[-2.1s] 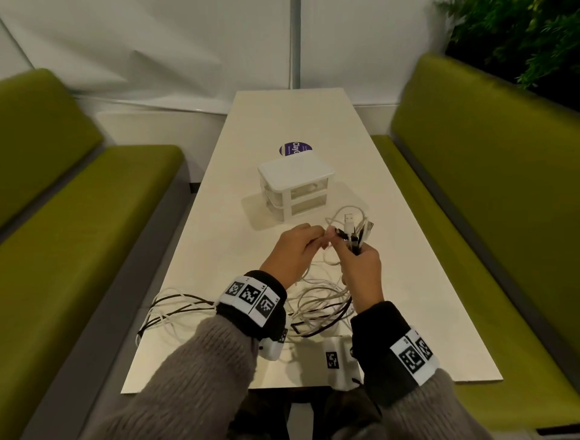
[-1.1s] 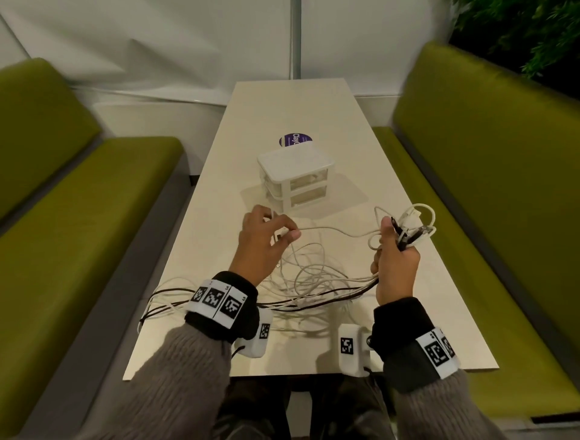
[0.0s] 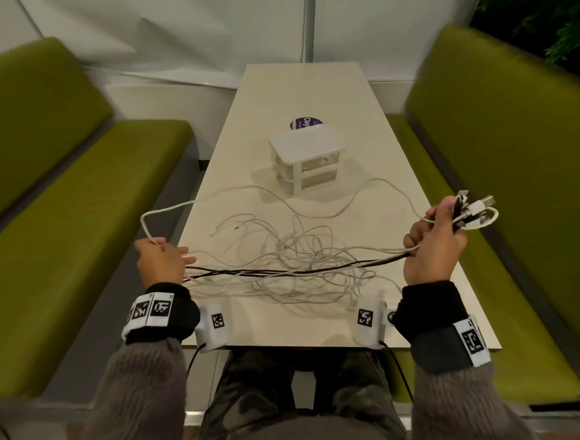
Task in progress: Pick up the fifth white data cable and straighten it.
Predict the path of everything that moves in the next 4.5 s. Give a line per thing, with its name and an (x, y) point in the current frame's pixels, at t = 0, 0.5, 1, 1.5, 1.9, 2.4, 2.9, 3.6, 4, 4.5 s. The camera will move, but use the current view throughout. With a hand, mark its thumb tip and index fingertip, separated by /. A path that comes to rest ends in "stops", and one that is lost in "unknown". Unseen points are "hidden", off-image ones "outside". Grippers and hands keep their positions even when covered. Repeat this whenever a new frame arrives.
bundle of black and white cables: (304, 271) (303, 277) (328, 279) (312, 282) (298, 282) (332, 274) (329, 249) (348, 272) (325, 281) (317, 256)
white data cable: (272, 193) (298, 257) (377, 221) (310, 189) (265, 226) hidden hidden hidden hidden hidden
left hand: (161, 246)/(165, 242) (160, 277)/(145, 267) (370, 216)/(370, 225) (256, 175)/(256, 202) (197, 187)/(179, 219) (342, 264)/(338, 232) (312, 254)/(315, 255) (371, 258)/(382, 229) (380, 245)/(379, 246) (314, 263)/(305, 273)
right hand: (451, 198)/(434, 219) (424, 201)/(421, 214) (410, 206)/(404, 217) (423, 196)/(389, 211) (429, 195)/(417, 227) (411, 188)/(396, 223) (488, 158)/(458, 194) (453, 142)/(428, 184) (425, 158)/(410, 202) (460, 165)/(433, 204)

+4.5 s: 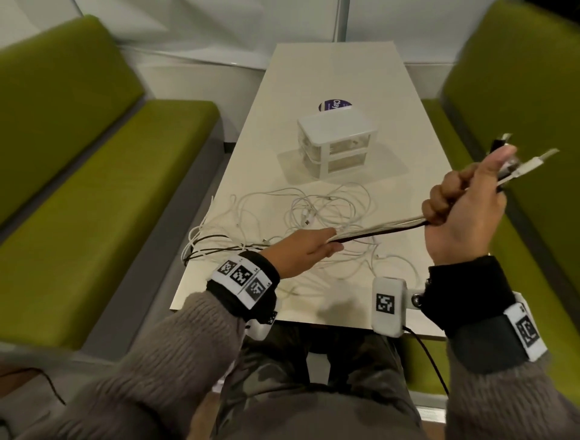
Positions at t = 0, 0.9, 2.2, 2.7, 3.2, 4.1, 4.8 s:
bundle of black and white cables: (344, 236) (327, 274) (355, 283) (343, 266) (363, 270) (343, 264) (349, 279)
white data cable: hidden (296, 231) (366, 233) (353, 237) (386, 210) (351, 224) (379, 216)
left hand: (339, 243)/(330, 253) (241, 230)/(250, 232) (387, 230)/(388, 233) (325, 233)/(317, 243) (394, 200)/(382, 213) (296, 213)/(291, 226) (383, 210)/(375, 229)
right hand: (509, 145)/(474, 187) (486, 181)/(466, 225) (407, 217)/(401, 220) (460, 208)/(447, 223) (412, 204)/(393, 201) (498, 213)/(486, 219) (395, 206)/(387, 201)

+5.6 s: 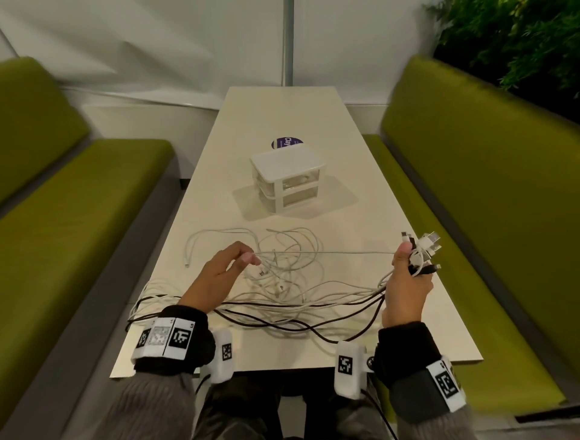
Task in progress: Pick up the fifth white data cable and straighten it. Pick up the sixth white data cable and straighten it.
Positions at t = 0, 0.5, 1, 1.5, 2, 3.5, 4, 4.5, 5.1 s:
bundle of black and white cables: (295, 311) (308, 312) (310, 302) (294, 315) (294, 317) (325, 315) (294, 312) (273, 313) (269, 315)
white data cable: (313, 252) (348, 235) (328, 268) (320, 268) (321, 249) (358, 273) (300, 271) (241, 257) (219, 274)
left hand: (251, 250)/(256, 261) (343, 252)/(343, 257) (304, 274)/(291, 288) (294, 246)/(298, 255) (283, 244)/(277, 260) (364, 270)/(357, 265) (263, 251)/(251, 259) (145, 237)/(134, 247) (118, 280)/(112, 282)
right hand: (414, 242)/(412, 244) (358, 232)/(355, 238) (406, 239)/(408, 243) (384, 238)/(377, 246) (354, 239)/(364, 239) (373, 237)/(354, 237) (393, 233)/(389, 249) (407, 224)/(396, 251) (384, 224)/(374, 251)

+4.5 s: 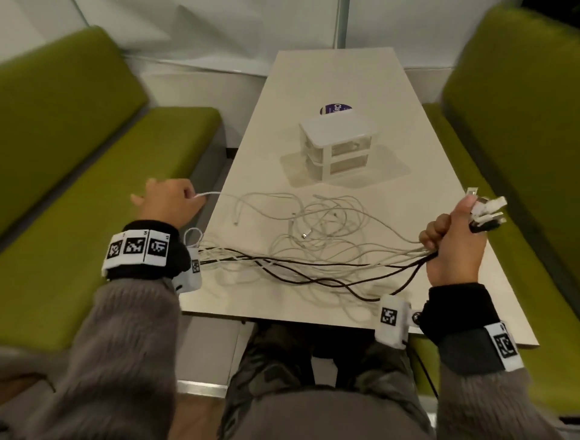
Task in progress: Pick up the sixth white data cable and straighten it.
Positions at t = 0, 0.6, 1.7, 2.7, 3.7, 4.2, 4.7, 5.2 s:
bundle of black and white cables: (317, 272) (313, 273) (338, 254) (335, 277) (360, 270) (337, 271) (353, 277) (331, 274)
white data cable: (290, 216) (268, 231) hidden hidden hidden hidden hidden hidden
white data cable: (331, 216) (331, 216) (331, 216) (322, 220) (382, 192) (359, 223) (375, 220) (352, 194)
left hand: (203, 193)/(194, 201) (179, 230)/(173, 233) (331, 262)/(315, 263) (294, 225)/(281, 226) (400, 216)/(402, 213) (334, 205)/(329, 220) (394, 205)/(383, 217) (310, 203)/(302, 216)
right hand: (470, 194)/(454, 221) (443, 191)/(428, 219) (481, 200)/(457, 235) (422, 216)/(435, 238) (405, 209)/(405, 210) (439, 212)/(429, 225) (394, 208)/(390, 209) (446, 225)/(432, 227)

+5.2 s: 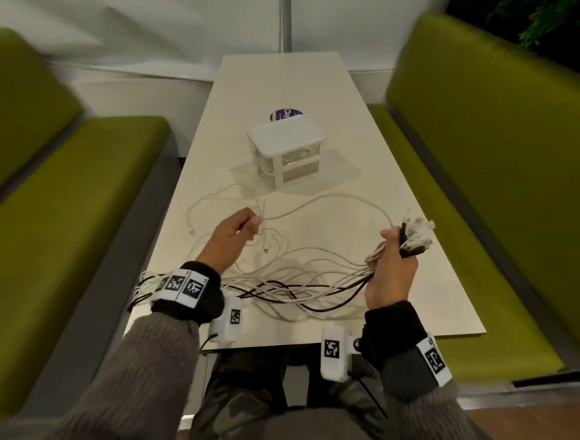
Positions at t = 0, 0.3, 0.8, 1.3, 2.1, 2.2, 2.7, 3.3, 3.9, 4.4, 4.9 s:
bundle of black and white cables: (290, 290) (300, 300) (291, 287) (286, 298) (287, 289) (286, 290) (292, 289) (294, 289) (295, 288) (300, 290) (284, 289)
white data cable: (304, 205) (322, 235) (313, 231) (308, 245) (304, 225) (302, 218) (308, 219) (314, 205) (320, 215) (325, 225) (235, 226)
left hand: (261, 218)/(254, 233) (325, 227)/(327, 235) (277, 233)/(272, 243) (295, 228)/(294, 237) (256, 230)/(259, 241) (259, 221)/(266, 228) (249, 211)/(245, 213) (260, 199)/(261, 205) (278, 213)/(279, 216) (284, 207)/(294, 213) (110, 197)/(125, 199)
right hand: (396, 228)/(383, 232) (323, 225)/(325, 225) (383, 220)/(383, 223) (346, 221)/(339, 226) (371, 222)/(383, 228) (373, 223)/(384, 231) (391, 227)/(399, 240) (397, 228)/(403, 237) (397, 228)/(403, 236) (396, 227)/(404, 238) (409, 223)/(385, 227)

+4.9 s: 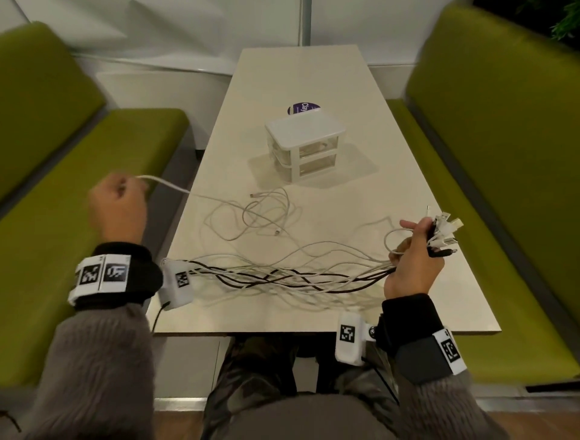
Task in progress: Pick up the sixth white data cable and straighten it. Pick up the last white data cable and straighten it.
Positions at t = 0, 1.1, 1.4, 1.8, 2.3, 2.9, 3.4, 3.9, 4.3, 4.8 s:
bundle of black and white cables: (299, 278) (302, 281) (293, 279) (289, 280) (301, 278) (309, 273) (313, 267) (326, 273) (313, 264) (313, 283)
white data cable: (254, 214) (310, 190) (278, 230) (272, 213) hidden hidden hidden hidden hidden hidden
white data cable: (261, 211) (261, 211) (261, 211) (261, 211) (261, 211) (253, 196) (310, 180) (288, 206) (314, 216) (323, 238)
left hand: (138, 183)/(152, 185) (253, 194)/(268, 200) (206, 226)/(204, 233) (202, 275)/(206, 235) (283, 261)/(282, 257) (266, 222)/(261, 216) (298, 183)/(322, 176) (361, 209)/(367, 221) (293, 223)/(289, 243) (344, 211)/(339, 233)
right hand: (427, 218)/(403, 221) (414, 212)/(383, 220) (411, 213)/(397, 228) (428, 210)/(407, 234) (422, 209)/(403, 234) (413, 207)/(393, 234) (380, 195)/(364, 189) (361, 204)/(366, 203) (426, 206)/(418, 211) (348, 202)/(351, 216)

